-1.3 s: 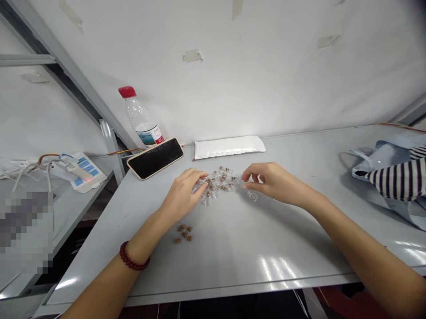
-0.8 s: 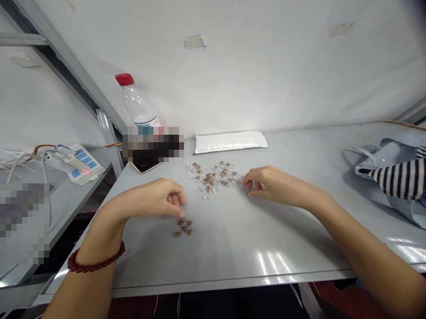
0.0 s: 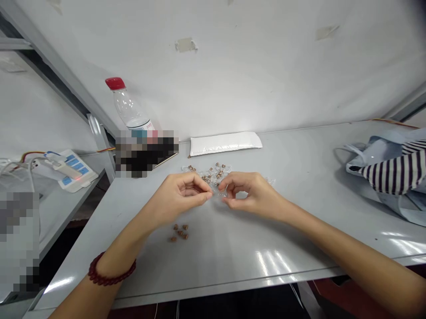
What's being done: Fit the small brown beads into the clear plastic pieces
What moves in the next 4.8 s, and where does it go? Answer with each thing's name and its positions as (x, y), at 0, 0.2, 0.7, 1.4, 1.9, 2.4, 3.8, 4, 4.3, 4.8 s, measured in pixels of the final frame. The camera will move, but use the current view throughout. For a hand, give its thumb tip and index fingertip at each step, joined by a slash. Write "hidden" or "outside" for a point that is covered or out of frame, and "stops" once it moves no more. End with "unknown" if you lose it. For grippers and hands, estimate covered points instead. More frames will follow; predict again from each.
small brown bead: (176, 227) (176, 227) (176, 227) (176, 227) (176, 227) (176, 228) (216, 190) (216, 190) (220, 192) (198, 178)
clear plastic piece: (221, 194) (220, 198) (219, 201) (206, 185) (199, 177) hidden hidden hidden hidden hidden
clear plastic piece: hidden hidden hidden hidden hidden (263, 171) (221, 189) (219, 190) (221, 192) (198, 179)
left hand: (212, 196)/(210, 194) (220, 202)/(213, 199) (220, 200)/(215, 208) (224, 203)/(212, 215) (204, 178)/(197, 172) (177, 229)/(171, 228) (219, 192)/(216, 192) (219, 192)/(215, 192) (222, 194)/(217, 195) (201, 174)/(195, 185)
right hand: (226, 201)/(220, 194) (225, 204)/(219, 196) (221, 206)/(215, 205) (217, 207)/(214, 206) (254, 160)/(250, 165) (268, 173)/(261, 172) (226, 195)/(219, 194) (224, 194)/(219, 195) (223, 194)/(217, 195) (221, 183)/(217, 182)

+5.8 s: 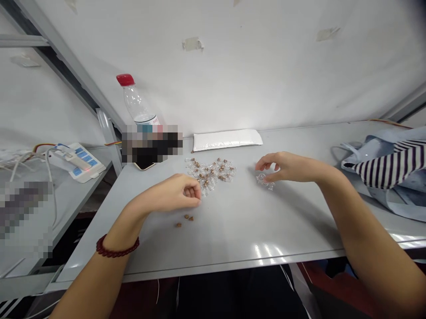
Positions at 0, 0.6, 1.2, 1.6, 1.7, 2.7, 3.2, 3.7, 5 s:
small brown bead: (198, 198) (214, 184) (219, 181) (219, 183) (218, 183) (219, 193) (213, 185) (193, 167) hidden
small brown bead: (191, 218) (191, 218) (191, 218) (191, 218) (191, 218) (191, 218) (191, 218) (191, 218) (213, 190)
clear plastic piece: (261, 175) (238, 171) (221, 180) (221, 183) (219, 182) (219, 193) (213, 185) (194, 168) hidden
clear plastic piece: hidden hidden hidden hidden hidden hidden hidden (264, 183) (227, 186)
left hand: (199, 203)/(198, 205) (215, 186)/(214, 186) (220, 182)/(217, 183) (221, 185)/(217, 185) (220, 186)/(217, 185) (221, 197)/(229, 190) (214, 187)/(214, 181) (194, 170)/(195, 170) (218, 192)/(210, 187)
right hand: (264, 178)/(257, 172) (241, 173)/(236, 174) (224, 183)/(219, 183) (227, 183)/(218, 185) (227, 183)/(218, 186) (236, 191)/(214, 194) (232, 180)/(219, 180) (263, 180)/(261, 179) (233, 191)/(225, 189)

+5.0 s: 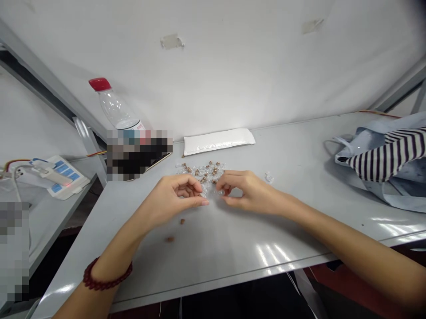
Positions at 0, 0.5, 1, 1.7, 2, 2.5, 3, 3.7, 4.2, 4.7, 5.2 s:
small brown bead: (204, 198) (209, 202) (208, 200) (211, 195) (198, 179) hidden hidden hidden hidden hidden hidden
small brown bead: (182, 222) (182, 222) (182, 222) (182, 222) (182, 222) (182, 222) (189, 210) (212, 184) (211, 181) (212, 184) (213, 184)
clear plastic piece: (219, 192) (211, 200) (209, 200) (211, 195) (200, 180) hidden hidden hidden hidden hidden hidden
clear plastic piece: (269, 177) (269, 177) (269, 177) (269, 177) (266, 177) (262, 176) (258, 175) (214, 181) (212, 181) (213, 184) (214, 185)
left hand: (209, 201)/(200, 195) (216, 207)/(204, 205) (218, 213)/(200, 202) (224, 206)/(215, 200) (208, 184)/(200, 172) (183, 211)/(181, 207) (188, 212)/(191, 214) (211, 187)/(210, 185) (210, 181)/(213, 182) (207, 187)/(216, 185) (216, 193)/(218, 185)
right hand: (226, 197)/(218, 195) (218, 201)/(208, 203) (221, 200)/(208, 206) (216, 197)/(208, 198) (245, 162)/(248, 163) (261, 178)/(254, 172) (263, 179)/(259, 174) (220, 180)/(213, 181) (213, 187)/(203, 171) (211, 188)/(201, 177) (211, 184)/(203, 178)

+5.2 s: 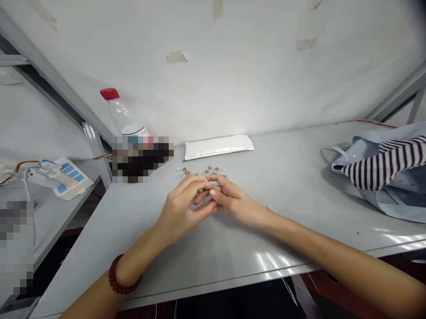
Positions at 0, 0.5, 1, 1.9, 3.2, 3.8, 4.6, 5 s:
small brown bead: (210, 189) (212, 191) (201, 188) hidden hidden hidden hidden hidden
small brown bead: hidden hidden hidden (172, 235) (213, 196) (225, 175) hidden hidden
clear plastic piece: (211, 190) (213, 191) (200, 191) hidden hidden hidden hidden hidden
clear plastic piece: hidden hidden hidden (231, 196) (213, 194) (225, 175) hidden hidden
left hand: (213, 198)/(216, 189) (213, 202)/(215, 199) (203, 193)/(204, 186) (182, 229)/(183, 234) (216, 198)/(211, 199) (228, 174)/(214, 182) (221, 191)/(219, 192) (227, 183)/(226, 191)
right hand: (209, 189)/(201, 183) (209, 200)/(196, 181) (235, 189)/(226, 172) (233, 198)/(229, 200) (214, 196)/(208, 203) (228, 176)/(225, 181) (233, 185)/(226, 182) (232, 181)/(229, 182)

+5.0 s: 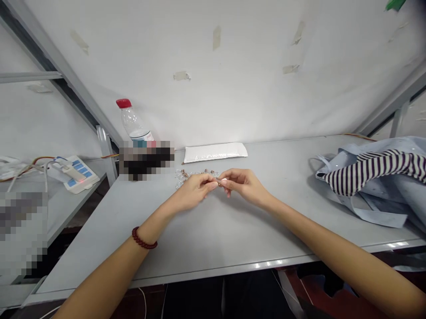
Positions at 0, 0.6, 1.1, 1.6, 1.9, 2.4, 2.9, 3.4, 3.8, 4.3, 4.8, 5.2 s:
left hand: (219, 183)/(218, 190) (217, 183)/(213, 189) (221, 180)/(215, 194) (201, 171)/(201, 177) (212, 185)/(210, 191) (215, 176)/(208, 189) (198, 170)/(198, 175) (208, 168)/(208, 185) (203, 165)/(196, 181) (203, 169)/(202, 177) (197, 163)/(192, 179) (194, 165)/(195, 170)
right hand: (222, 181)/(220, 182) (229, 183)/(229, 185) (220, 184)/(221, 189) (218, 186)/(218, 180) (217, 184)/(214, 182) (218, 178)/(215, 182) (225, 164)/(223, 164) (214, 174)/(212, 176) (223, 168)/(221, 172) (220, 166)/(216, 169) (222, 168)/(217, 170) (212, 173)/(207, 170)

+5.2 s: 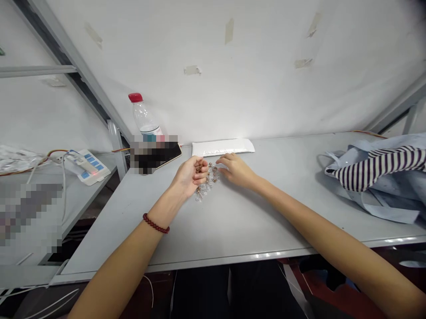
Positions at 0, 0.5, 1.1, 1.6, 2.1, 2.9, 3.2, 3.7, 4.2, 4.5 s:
left hand: (204, 159)/(205, 164) (213, 160)/(208, 175) (202, 160)/(199, 165) (206, 162)/(204, 165) (208, 163)/(206, 167) (210, 160)/(202, 176) (217, 157)/(206, 175) (219, 159)/(213, 175) (204, 161)/(200, 167) (204, 159)/(204, 166)
right hand: (220, 168)/(215, 165) (218, 173)/(210, 169) (224, 170)/(220, 168) (217, 173)/(214, 173) (213, 175)/(212, 174) (218, 167)/(218, 169) (214, 166)/(217, 167) (216, 165)/(221, 165) (221, 168)/(218, 170) (213, 182)/(214, 181)

